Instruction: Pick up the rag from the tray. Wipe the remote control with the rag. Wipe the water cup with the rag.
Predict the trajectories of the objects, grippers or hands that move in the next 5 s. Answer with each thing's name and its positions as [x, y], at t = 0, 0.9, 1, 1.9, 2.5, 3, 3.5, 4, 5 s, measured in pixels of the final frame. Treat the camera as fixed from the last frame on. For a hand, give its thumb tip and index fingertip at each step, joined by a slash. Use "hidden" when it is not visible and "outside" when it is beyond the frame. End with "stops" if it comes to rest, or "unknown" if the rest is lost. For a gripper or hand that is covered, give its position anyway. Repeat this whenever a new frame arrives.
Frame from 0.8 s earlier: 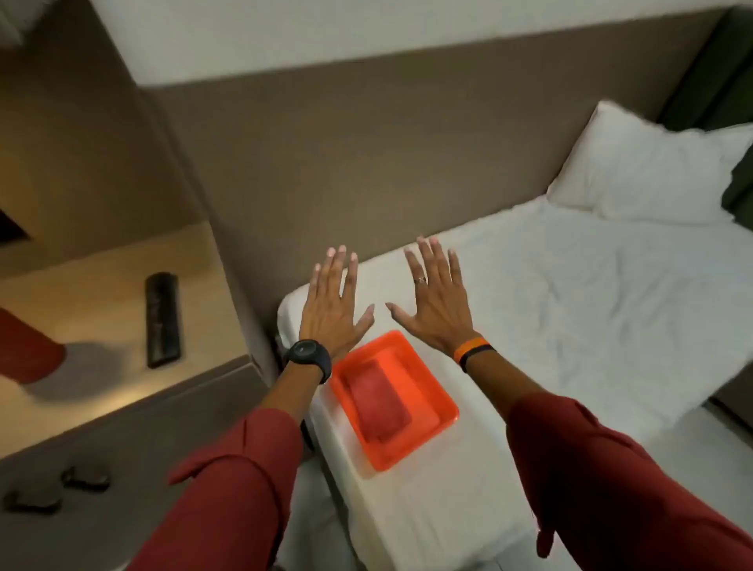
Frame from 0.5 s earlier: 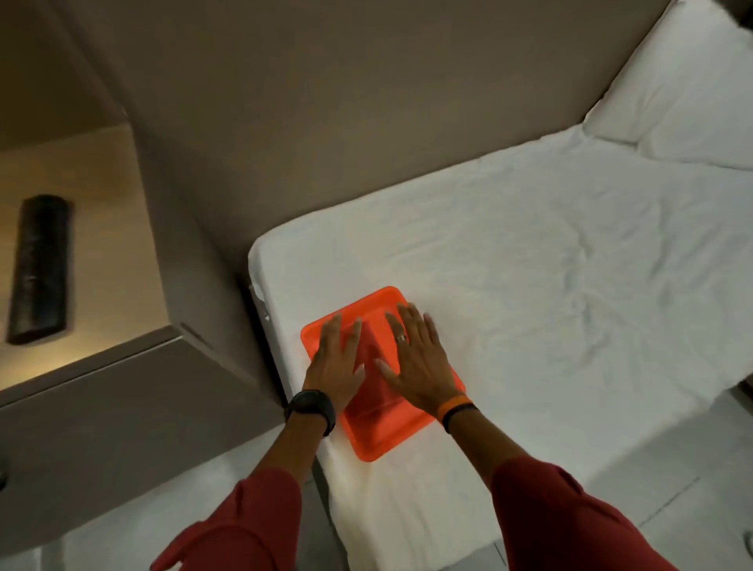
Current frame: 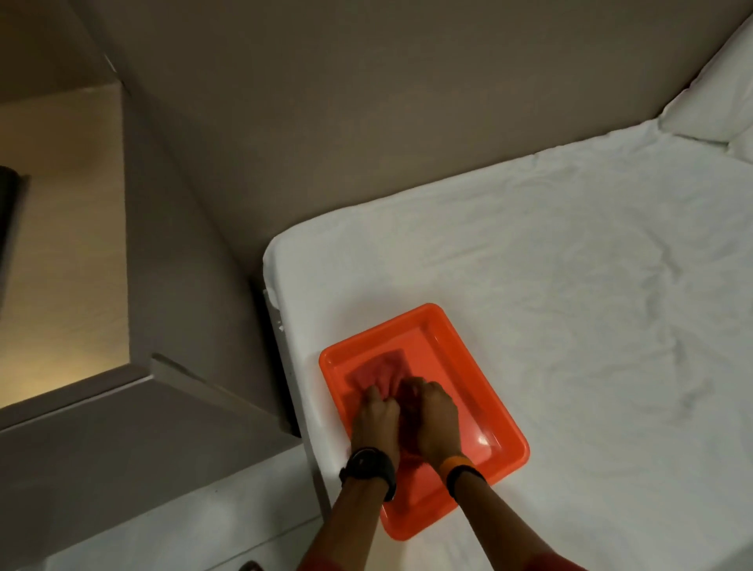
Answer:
red cloth rag: [388, 389] outside outside outside outside outside outside hidden outside
black remote control: [6, 206] [6, 206] [6, 206] [6, 206] outside outside outside stops
left hand: [391, 408]/[396, 404] outside outside outside outside outside outside unknown
right hand: [406, 406]/[405, 382] outside outside outside outside outside outside unknown

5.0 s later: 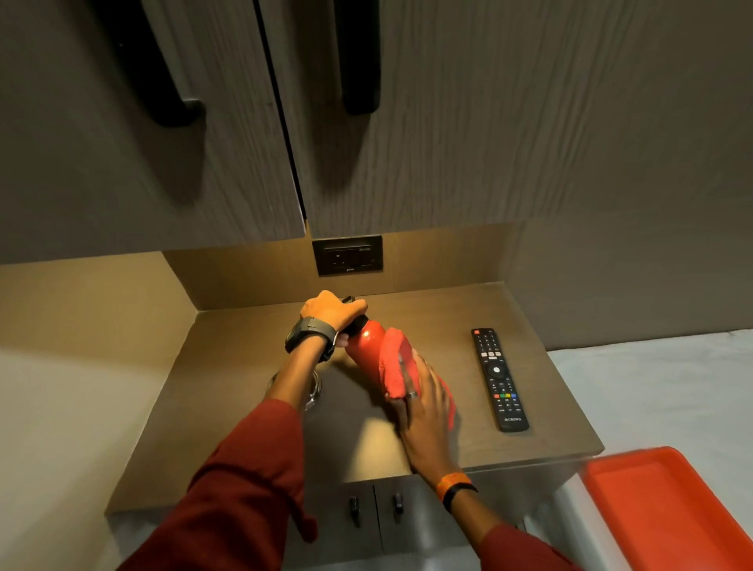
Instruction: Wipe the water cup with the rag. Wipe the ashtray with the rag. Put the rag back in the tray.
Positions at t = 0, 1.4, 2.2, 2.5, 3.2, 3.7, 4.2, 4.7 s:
red cloth rag: [407, 374] [453, 442] [313, 347] [305, 374] [302, 360] [309, 412] [391, 438] outside
red water bottle with black cap: [371, 347] [403, 353] [398, 347] stops
left hand: [363, 305]/[349, 321] [425, 325]/[409, 287] [302, 418]/[262, 359] [283, 403]/[227, 355] [302, 415]/[246, 353] [288, 401]/[257, 355] [388, 441]/[359, 382] outside/[678, 511]
right hand: [395, 392]/[410, 355] [455, 433]/[449, 404] [322, 355]/[314, 346] [288, 399]/[270, 376] [303, 343]/[305, 355] [302, 429]/[297, 418] [408, 425]/[402, 407] outside/[718, 540]

